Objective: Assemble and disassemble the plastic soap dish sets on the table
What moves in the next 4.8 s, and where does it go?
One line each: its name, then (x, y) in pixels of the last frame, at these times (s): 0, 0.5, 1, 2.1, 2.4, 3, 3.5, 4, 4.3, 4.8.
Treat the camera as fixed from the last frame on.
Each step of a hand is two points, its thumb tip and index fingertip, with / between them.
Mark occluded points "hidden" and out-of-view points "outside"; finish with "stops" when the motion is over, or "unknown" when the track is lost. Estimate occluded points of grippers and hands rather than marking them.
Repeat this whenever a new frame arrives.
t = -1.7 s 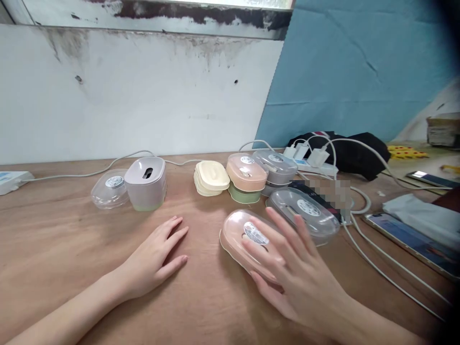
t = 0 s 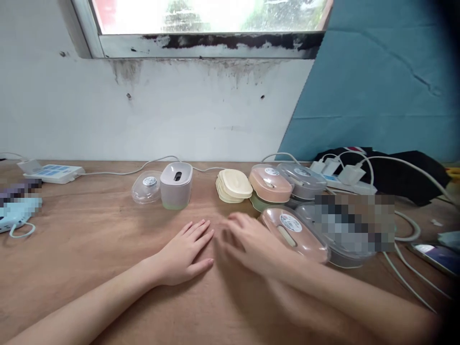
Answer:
cream soap dish base: (235, 181) (229, 181) (223, 181) (218, 245) (217, 239) stops
gray slotted soap dish insert: (176, 177) (176, 177) (176, 177) (176, 177) (176, 177) (176, 177) (176, 175) (179, 176) (177, 175) (177, 168)
left hand: (211, 262)/(215, 231) (212, 262)/(214, 232) (212, 262)/(214, 231) (197, 277)/(209, 221) (196, 263)/(206, 217) (185, 186)/(171, 164) (186, 189)/(178, 181) (186, 190)/(178, 183) (187, 192)/(175, 184) (190, 191)/(175, 179)

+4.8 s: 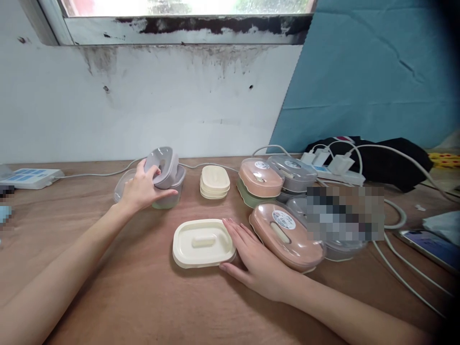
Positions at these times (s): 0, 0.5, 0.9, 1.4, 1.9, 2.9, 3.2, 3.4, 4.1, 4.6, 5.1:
gray slotted soap dish insert: (162, 167) (188, 224) (193, 225) (202, 238) (204, 240) stops
clear lid with sticker: (124, 187) (124, 187) (124, 187) (124, 187) (124, 187) (129, 182) (170, 204) (180, 212) (203, 232) stops
left hand: (177, 190)/(160, 178) (182, 254)/(182, 229) (179, 255)/(183, 225) (180, 266)/(201, 233) (129, 194)/(123, 181) (142, 199)/(119, 171) (174, 232)/(164, 195) (179, 245)/(177, 204) (185, 265)/(203, 223) (182, 264)/(204, 222) (184, 264)/(207, 222)

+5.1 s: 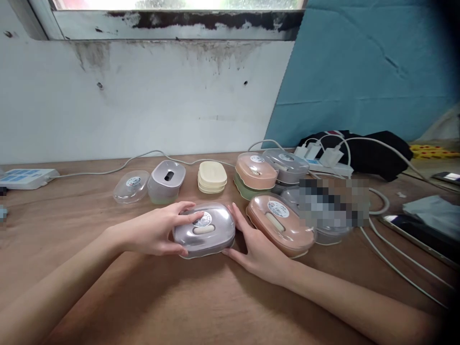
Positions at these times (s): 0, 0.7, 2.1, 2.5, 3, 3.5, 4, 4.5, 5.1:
gray slotted soap dish insert: (205, 232) (205, 237) (336, 207) (327, 204) stops
clear lid with sticker: (205, 224) (205, 228) (338, 194) (330, 192) stops
cream soap dish base: (212, 172) (212, 172) (212, 172) (212, 172) (212, 172) (212, 172) (209, 173) (205, 202) (209, 227)
left hand: (186, 253)/(207, 213) (186, 258)/(207, 219) (190, 251)/(198, 214) (193, 251)/(205, 224) unknown
right hand: (227, 248)/(232, 199) (224, 259)/(222, 216) (327, 220)/(359, 190) (310, 222)/(367, 182) (203, 255)/(196, 224) (206, 255)/(197, 224) (210, 189)/(208, 182) (227, 217)/(222, 222) (225, 244)/(219, 216)

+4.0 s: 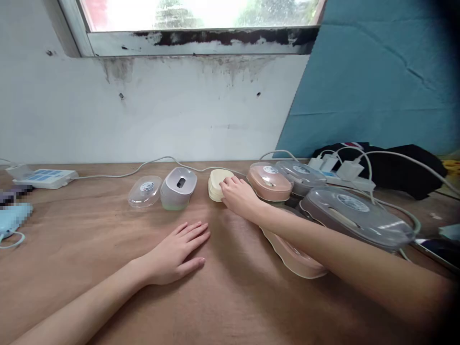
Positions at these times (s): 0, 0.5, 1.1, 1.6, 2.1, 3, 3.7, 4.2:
cream soap dish base: (221, 182) (219, 212) (222, 237) (221, 239) (221, 239) (221, 239) hidden hidden
gray slotted soap dish insert: (179, 184) (179, 184) (179, 184) (179, 184) (181, 179) (218, 230) (221, 236) (220, 237)
left hand: (204, 261)/(213, 234) (192, 237)/(190, 202) (193, 243)/(204, 227) (187, 208)/(186, 188) (190, 191)/(173, 168) (201, 256)/(212, 210) (206, 264)/(228, 235) (162, 199)/(148, 173)
right hand: (222, 198)/(220, 191) (241, 230)/(235, 234) (238, 257)/(232, 227) (237, 256)/(234, 222) (238, 256)/(235, 222) unknown

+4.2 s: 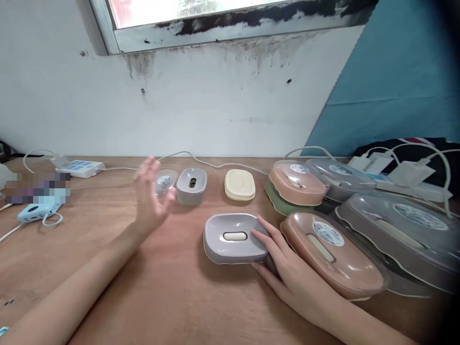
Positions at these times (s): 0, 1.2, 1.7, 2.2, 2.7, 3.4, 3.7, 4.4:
gray slotted soap dish insert: (236, 238) (236, 238) (236, 238) (236, 238) (234, 249) (357, 246) (349, 241) (351, 241)
clear lid with sticker: (163, 184) (218, 210) (235, 233) (233, 234) (234, 240) (360, 233) (351, 225) (353, 226)
left hand: (176, 194)/(163, 167) (212, 242)/(214, 201) (213, 261)/(235, 224) (211, 259)/(238, 226) (213, 273)/(238, 233) (215, 248)/(226, 238) (216, 243)/(225, 243) (218, 254)/(228, 230)
right hand: (259, 258)/(249, 234) (257, 259)/(261, 214) (256, 259)/(266, 210) (256, 260)/(269, 207) (258, 277)/(243, 230) (373, 275)/(390, 236) (338, 258)/(369, 215) (231, 271)/(227, 232)

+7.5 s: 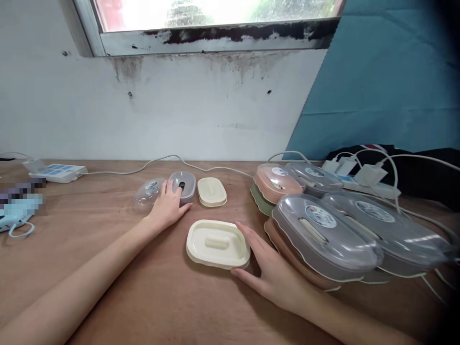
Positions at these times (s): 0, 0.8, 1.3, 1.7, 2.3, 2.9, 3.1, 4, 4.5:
gray slotted soap dish insert: (182, 186) (182, 192) (215, 235) (218, 244) stops
clear lid with sticker: (147, 194) (147, 194) (147, 194) (147, 194) (147, 194) (154, 189) (148, 176) (219, 237) (219, 238)
left hand: (190, 203)/(182, 194) (185, 217)/(181, 199) (190, 257)/(207, 236) (199, 276)/(217, 230) (197, 276)/(216, 229) (161, 194)/(145, 184) (153, 188)/(144, 174) (200, 264)/(218, 230) (202, 266)/(218, 230)
right hand: (237, 266)/(234, 225) (236, 267)/(235, 223) (236, 266)/(245, 213) (235, 274)/(232, 229) (237, 263)/(232, 227) (237, 265)/(231, 227) (237, 264)/(236, 221) (236, 267)/(244, 213) (237, 264)/(240, 217)

